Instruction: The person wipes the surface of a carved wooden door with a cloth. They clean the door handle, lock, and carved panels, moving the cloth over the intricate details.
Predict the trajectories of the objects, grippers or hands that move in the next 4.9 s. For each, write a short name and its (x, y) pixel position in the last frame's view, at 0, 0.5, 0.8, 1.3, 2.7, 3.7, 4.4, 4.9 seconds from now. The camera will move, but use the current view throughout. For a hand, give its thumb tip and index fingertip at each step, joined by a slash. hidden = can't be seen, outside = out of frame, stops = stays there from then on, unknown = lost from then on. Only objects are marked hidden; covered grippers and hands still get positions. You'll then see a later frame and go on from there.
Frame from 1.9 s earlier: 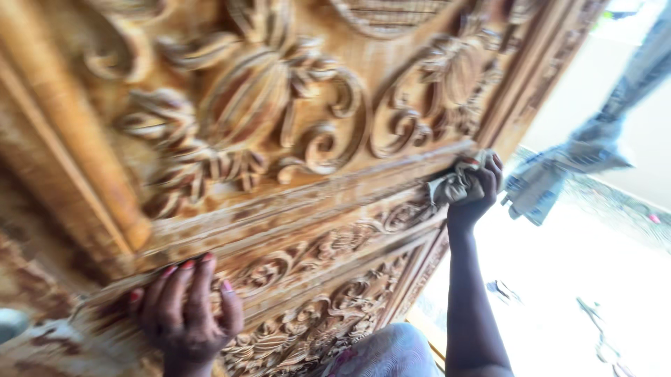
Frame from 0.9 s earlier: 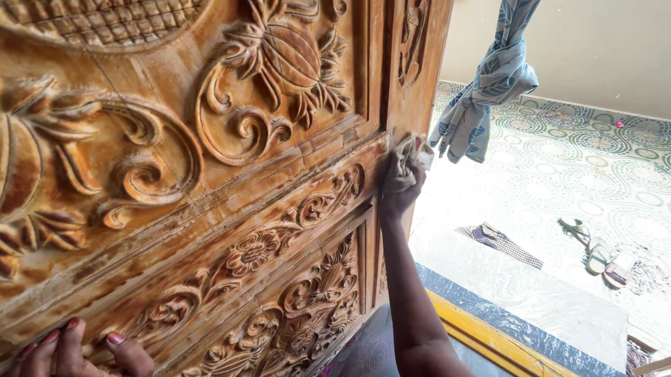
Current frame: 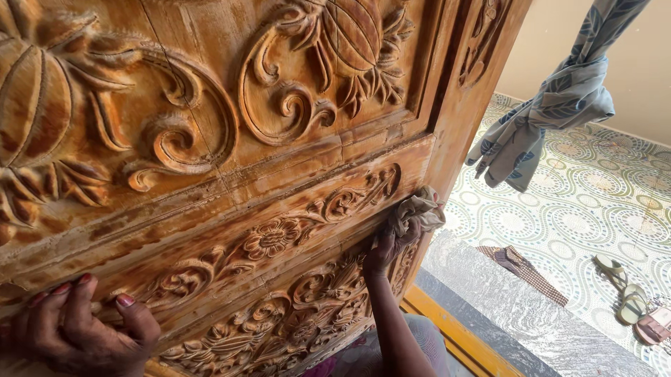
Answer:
crumpled beige cloth: (416, 215) (244, 293) (427, 205) (244, 278) (281, 267) (151, 308) (347, 112) (492, 15)
left hand: (119, 301)/(87, 286) (120, 300)/(90, 287) (123, 300)/(91, 282) (248, 319)/(247, 295) (274, 287)/(265, 269) (186, 327)/(172, 311) (161, 288)/(146, 254) (60, 229)/(2, 163)
right hand: (393, 229)/(407, 217) (262, 299)/(262, 292) (403, 219)/(404, 211) (251, 308)/(248, 292) (291, 270)/(296, 254) (171, 297)/(158, 287) (359, 123)/(358, 109) (488, 12)/outside

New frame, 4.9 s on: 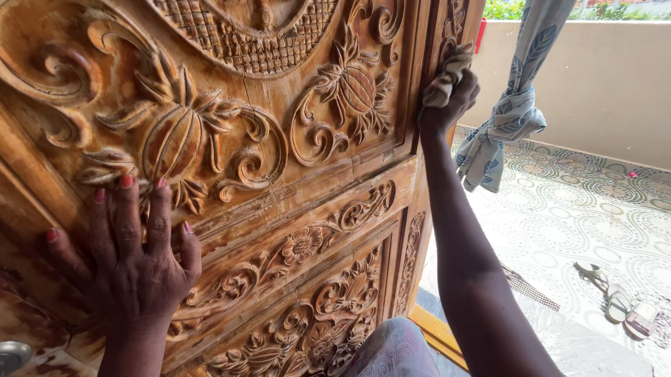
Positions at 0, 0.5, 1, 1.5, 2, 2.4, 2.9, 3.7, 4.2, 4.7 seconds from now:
crumpled beige cloth: (447, 78) (442, 101) (438, 123) (171, 137) (233, 100) (234, 101) outside outside outside (105, 221)
left hand: (184, 231)/(160, 186) (183, 236)/(174, 213) (191, 243)/(181, 238) (176, 247)/(155, 230) (230, 144)/(242, 102) (237, 125)/(234, 104) unknown

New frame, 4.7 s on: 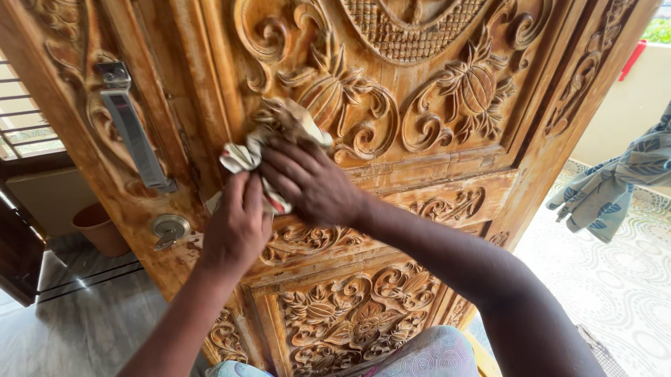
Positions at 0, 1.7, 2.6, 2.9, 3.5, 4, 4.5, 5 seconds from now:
crumpled beige cloth: (273, 145) (547, 3) (600, 81) (576, 118) (541, 173) (468, 195) (437, 166) (431, 138)
left hand: (261, 202)/(256, 172) (524, 40)/outside (446, 174)/(471, 141) (450, 173)/(471, 139) (451, 178)/(471, 143) (421, 239)/(436, 219) outside (391, 328)/(399, 322)
right hand: (279, 192)/(264, 161) outside (576, 98)/(608, 76) unknown

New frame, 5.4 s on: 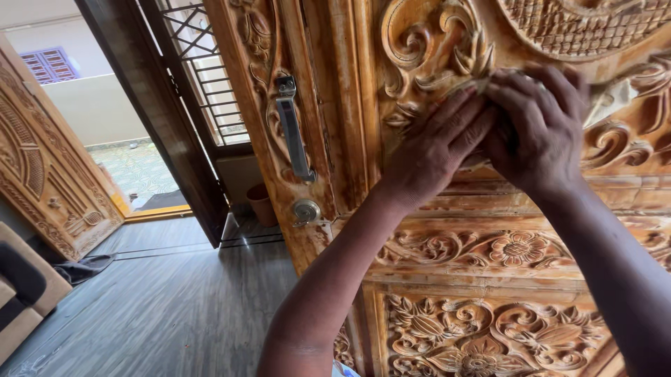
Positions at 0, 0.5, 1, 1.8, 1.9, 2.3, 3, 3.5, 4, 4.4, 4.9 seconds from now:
crumpled beige cloth: (514, 115) (502, 120) (455, 121) (453, 121) (450, 133) (392, 44) (403, 205) (397, 170) (372, 235) (376, 305) (442, 222)
left hand: (480, 146)/(503, 113) (438, 141)/(448, 123) (388, 137)/(399, 119) (391, 146)/(399, 132) (390, 159)/(396, 146) (331, 83)/(328, 61) (356, 236)/(353, 220) (367, 236)/(363, 227) (341, 257)/(330, 251) (364, 327)/(351, 308) (423, 265)/(422, 252)
right hand: (490, 127)/(498, 93) (457, 143)/(454, 107) (411, 142)/(407, 104) (414, 160)/(411, 116) (416, 168)/(406, 130) (367, 67)/(339, 36) (370, 229)/(340, 212) (355, 204)/(341, 185) (332, 258)/(315, 244) (352, 318)/(331, 302) (418, 243)/(417, 235)

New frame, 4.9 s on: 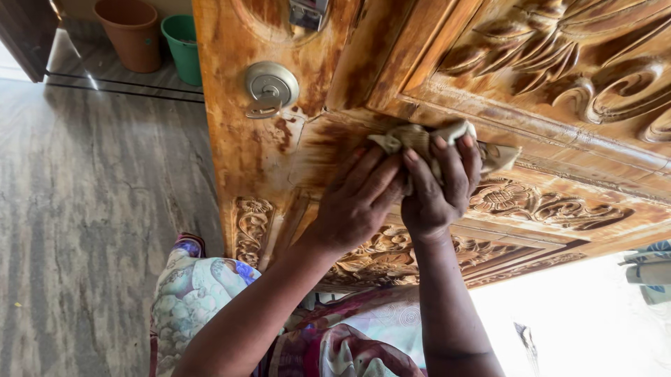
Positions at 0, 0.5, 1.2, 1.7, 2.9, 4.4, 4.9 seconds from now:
crumpled beige cloth: (435, 149) (437, 201) (322, 198) (281, 249) (351, 160) (568, 216) (502, 215)
left hand: (386, 196)/(391, 181) (406, 223)/(413, 207) (298, 217)/(296, 211) (286, 271)/(277, 254) (324, 184)/(319, 160) (392, 194)/(411, 177) (386, 195)/(403, 173)
right hand: (395, 171)/(401, 162) (421, 219)/(421, 216) (312, 227)/(304, 214) (284, 273)/(268, 262) (335, 190)/(334, 171) (536, 211)/(570, 220) (475, 229)/(494, 219)

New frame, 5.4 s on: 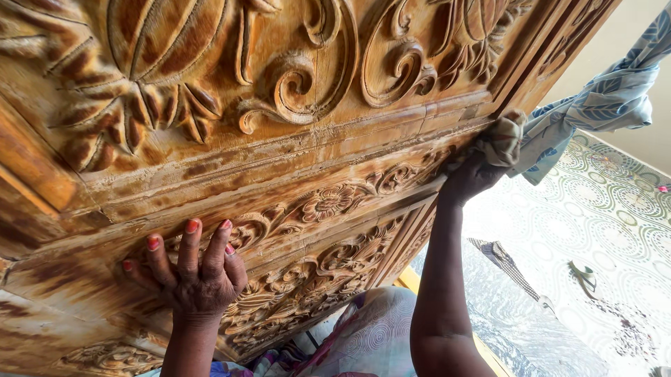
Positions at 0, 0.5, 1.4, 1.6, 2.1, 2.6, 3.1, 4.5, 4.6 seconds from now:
crumpled beige cloth: (499, 141) (389, 216) (286, 256) (258, 268) (180, 291) (411, 207) (362, 199) (433, 199) (434, 197)
left hand: (227, 251)/(224, 223) (224, 253)/(218, 228) (214, 279)/(196, 264) (124, 337)/(85, 335) (130, 337)/(101, 323) (230, 275)/(217, 260) (231, 275)/(217, 260) (239, 273)/(225, 259) (266, 268)/(252, 254)
right hand: (478, 151)/(507, 142) (375, 227)/(381, 216) (274, 283)/(271, 264) (245, 285)/(239, 276) (170, 330)/(159, 319) (398, 217)/(406, 206) (339, 224)/(347, 211) (422, 216)/(433, 205) (422, 219)/(427, 205)

